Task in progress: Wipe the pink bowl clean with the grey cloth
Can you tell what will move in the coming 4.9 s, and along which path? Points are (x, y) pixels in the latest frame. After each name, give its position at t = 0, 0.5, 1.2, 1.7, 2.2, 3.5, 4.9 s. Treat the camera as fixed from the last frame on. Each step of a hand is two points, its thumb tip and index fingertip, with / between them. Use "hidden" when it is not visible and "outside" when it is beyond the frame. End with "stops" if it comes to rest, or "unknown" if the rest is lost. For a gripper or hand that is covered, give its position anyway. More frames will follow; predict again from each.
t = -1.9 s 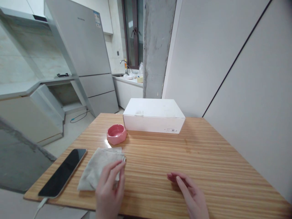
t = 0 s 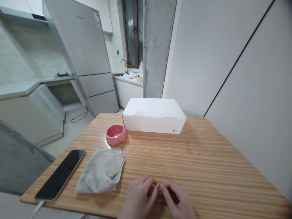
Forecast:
right hand: (161, 187)/(159, 194) (161, 186)/(159, 194) (159, 188)/(158, 198) (160, 187)/(158, 197) (159, 188)/(156, 189) stops

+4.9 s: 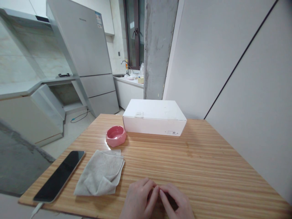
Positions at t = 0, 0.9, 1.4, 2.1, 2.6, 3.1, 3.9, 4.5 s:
pink bowl: (116, 136) (116, 136) (116, 136) (141, 139) (158, 142) (159, 143) (156, 143) (156, 143)
left hand: (156, 188)/(156, 197) (126, 189)/(128, 171) (117, 155)/(113, 147) unknown

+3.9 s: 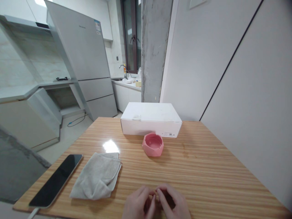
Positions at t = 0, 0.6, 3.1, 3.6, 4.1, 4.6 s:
grey cloth: (97, 176) (97, 176) (165, 176) (201, 157) (157, 141) (159, 147)
pink bowl: (153, 145) (153, 145) (153, 145) (154, 145) (146, 142) (147, 149)
left hand: (153, 197)/(156, 199) (105, 187)/(109, 173) (182, 205)/(186, 202) (158, 155)/(150, 133) (156, 154)/(152, 135) (146, 136)/(157, 140)
right hand: (157, 191)/(156, 195) (159, 191)/(156, 193) (177, 181)/(173, 195) (204, 156)/(205, 151) (155, 153)/(150, 142) (160, 169)/(152, 156)

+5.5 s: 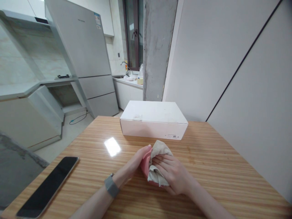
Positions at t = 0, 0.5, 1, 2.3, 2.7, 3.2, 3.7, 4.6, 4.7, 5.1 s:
grey cloth: (159, 161) (158, 161) (166, 158) (162, 157) (163, 166) (164, 158) (158, 174) (159, 172) (160, 173) (163, 158)
pink bowl: (146, 163) (146, 163) (153, 161) (149, 160) (148, 165) (151, 157) (143, 173) (144, 171) (145, 171) (150, 160)
left hand: (152, 146)/(155, 156) (156, 153)/(153, 155) (153, 148)/(162, 151) (151, 144)/(160, 147) (148, 143)/(161, 151) (150, 145)/(157, 149) (151, 146)/(150, 157) (150, 145)/(159, 155) (152, 147)/(161, 157) (150, 147)/(157, 151)
right hand: (158, 181)/(150, 167) (159, 178)/(147, 165) (165, 176)/(154, 163) (159, 172)/(152, 160) (161, 183)/(152, 167) (160, 173)/(153, 160) (157, 186)/(147, 175) (159, 188)/(148, 173) (158, 189)/(147, 174) (161, 174)/(153, 161)

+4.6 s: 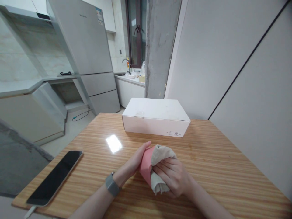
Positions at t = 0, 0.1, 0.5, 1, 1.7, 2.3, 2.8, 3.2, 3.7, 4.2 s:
grey cloth: (162, 167) (162, 168) (165, 154) (158, 166) (166, 154) (165, 152) (161, 157) (166, 153) (160, 160) (164, 158)
pink bowl: (146, 165) (147, 166) (152, 156) (145, 167) (150, 153) (152, 151) (148, 161) (153, 150) (147, 161) (150, 155)
left hand: (152, 141)/(161, 151) (155, 143)/(163, 153) (152, 143)/(159, 148) (152, 142)/(159, 154) (150, 141)/(160, 145) (152, 142)/(155, 151) (153, 141)/(162, 149) (154, 143)/(163, 147) (153, 141)/(161, 149) (149, 140)/(159, 148)
right hand: (161, 182)/(150, 168) (160, 183)/(149, 169) (163, 170)/(155, 156) (159, 181)/(149, 168) (162, 173)/(155, 156) (161, 164)/(155, 153) (161, 175)/(151, 161) (162, 166)/(156, 153) (159, 177)/(151, 163) (161, 174)/(152, 162)

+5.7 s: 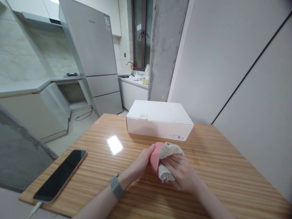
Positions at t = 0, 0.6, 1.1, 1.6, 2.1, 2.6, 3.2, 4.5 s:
grey cloth: (169, 160) (165, 169) (169, 160) (168, 161) (167, 170) (166, 166) (168, 168) (164, 163)
pink bowl: (155, 158) (150, 166) (156, 157) (155, 160) (152, 163) (152, 164) (154, 161) (151, 159)
left hand: (155, 144)/(164, 148) (156, 144)/(165, 152) (156, 145)/(165, 149) (159, 146)/(166, 153) (154, 143)/(161, 154) (157, 145)/(163, 153) (153, 142)/(164, 151) (157, 145)/(161, 155)
right hand: (165, 175)/(158, 162) (164, 181)/(154, 169) (166, 175)/(159, 162) (165, 176)/(157, 164) (165, 182)/(155, 171) (162, 181)/(155, 167) (168, 179)/(157, 168) (161, 177)/(154, 164)

